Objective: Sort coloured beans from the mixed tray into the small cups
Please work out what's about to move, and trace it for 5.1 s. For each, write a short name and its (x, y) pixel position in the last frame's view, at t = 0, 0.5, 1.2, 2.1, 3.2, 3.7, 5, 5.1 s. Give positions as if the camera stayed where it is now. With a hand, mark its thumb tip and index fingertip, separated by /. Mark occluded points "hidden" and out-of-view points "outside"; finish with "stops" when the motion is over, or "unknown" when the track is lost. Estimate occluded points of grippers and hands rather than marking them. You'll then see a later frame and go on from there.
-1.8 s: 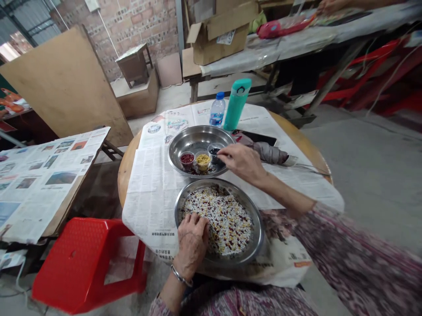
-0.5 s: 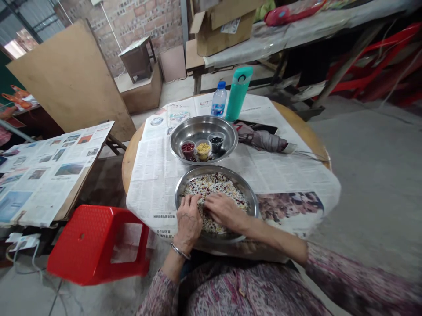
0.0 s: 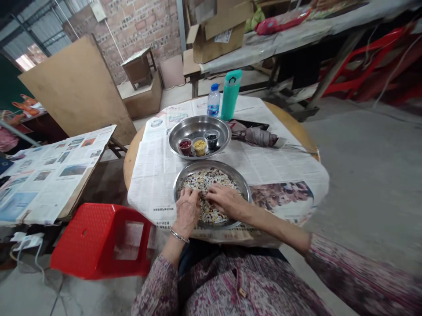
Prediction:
left hand: (196, 197)/(200, 193) (207, 214)/(207, 202) (215, 196)/(219, 192) (221, 180)/(220, 170) (208, 207)/(207, 195) (200, 187)/(205, 183) (186, 138)/(188, 143) (186, 139)/(188, 143)
right hand: (210, 198)/(208, 200) (220, 204)/(216, 202) (228, 191)/(220, 190) (227, 193)/(220, 188) (219, 188)/(214, 183) (224, 188)/(215, 187) stops

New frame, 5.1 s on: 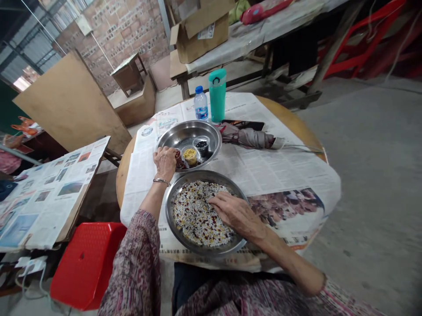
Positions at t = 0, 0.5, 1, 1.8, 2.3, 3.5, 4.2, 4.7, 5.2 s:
yellow bean: hidden hidden hidden hidden hidden hidden (197, 226) (187, 154) (187, 154)
left hand: (174, 151)/(177, 155) (193, 217)/(200, 221) (196, 216)/(200, 211) (221, 233)/(227, 229) (193, 209)/(205, 207) (187, 226)/(191, 234) stops
right hand: (216, 205)/(209, 206) (207, 214)/(204, 206) (210, 209)/(208, 207) (226, 200)/(212, 193) (223, 199)/(212, 196) (202, 235)/(195, 233) (205, 226)/(200, 227) (189, 155)/(187, 155) (188, 156)/(188, 157)

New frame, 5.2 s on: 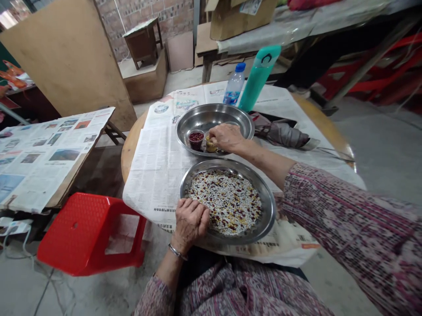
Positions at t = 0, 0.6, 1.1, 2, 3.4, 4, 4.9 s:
black bean: hidden hidden hidden hidden (226, 186) (233, 126) (229, 127)
right hand: (211, 138)/(209, 140) (212, 134)/(209, 137) (218, 204)/(215, 207) (224, 185)/(219, 181) (228, 191)/(223, 192) (235, 127)/(232, 128) (231, 125)/(229, 129)

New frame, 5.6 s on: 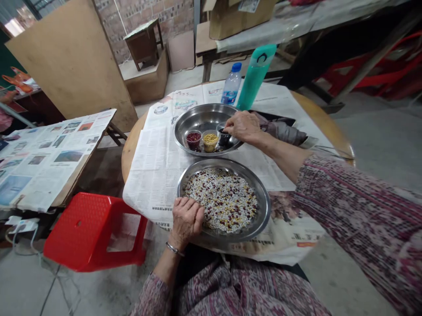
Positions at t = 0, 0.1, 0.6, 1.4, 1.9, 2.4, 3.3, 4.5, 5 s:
left hand: (202, 207)/(203, 214) (202, 207)/(203, 214) (202, 207)/(202, 214) (200, 207)/(201, 208) (200, 208)/(200, 205) (200, 209)/(200, 203) (200, 207)/(201, 204) (200, 207)/(201, 203) (201, 207)/(203, 210)
right hand: (225, 128)/(225, 129) (226, 125)/(226, 128) (217, 208)/(219, 213) (219, 197)/(216, 198) (208, 221)/(203, 222) (208, 189)/(204, 189) (212, 189)/(208, 179) (194, 201)/(186, 188) (230, 209)/(225, 203)

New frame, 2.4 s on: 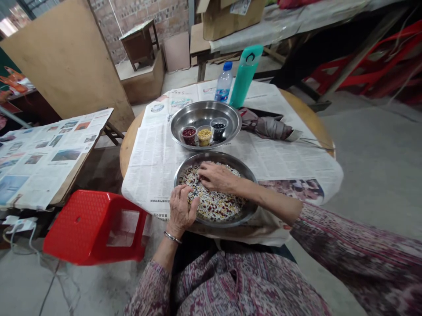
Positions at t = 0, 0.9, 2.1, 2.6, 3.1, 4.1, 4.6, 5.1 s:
left hand: (196, 198)/(195, 193) (195, 196)/(197, 194) (195, 196)/(196, 193) (196, 196)/(198, 199) (195, 196)/(198, 201) (195, 197)/(196, 193) (196, 196)/(199, 201) (196, 196)/(198, 202)
right hand: (203, 181)/(199, 181) (206, 181)/(203, 172) (190, 192)/(182, 181) (223, 198)/(219, 193) (210, 173)/(202, 173) (221, 179)/(215, 179) (216, 211)/(214, 216) (211, 171)/(207, 172)

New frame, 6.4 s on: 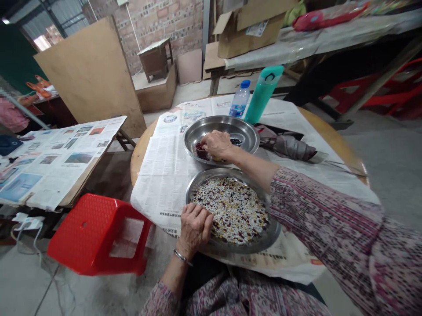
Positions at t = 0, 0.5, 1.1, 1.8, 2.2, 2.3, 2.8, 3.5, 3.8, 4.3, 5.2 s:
yellow bean: hidden hidden hidden hidden hidden hidden hidden hidden (226, 168) (217, 144) hidden
right hand: (204, 145)/(201, 145) (203, 145)/(200, 145) (217, 223)/(211, 227) (215, 211)/(213, 210) (226, 201)/(222, 199) (222, 212)/(218, 212) (232, 198)/(226, 199) (231, 211)/(226, 213) (229, 168)/(225, 169) (219, 147)/(215, 144) (221, 202)/(219, 205)

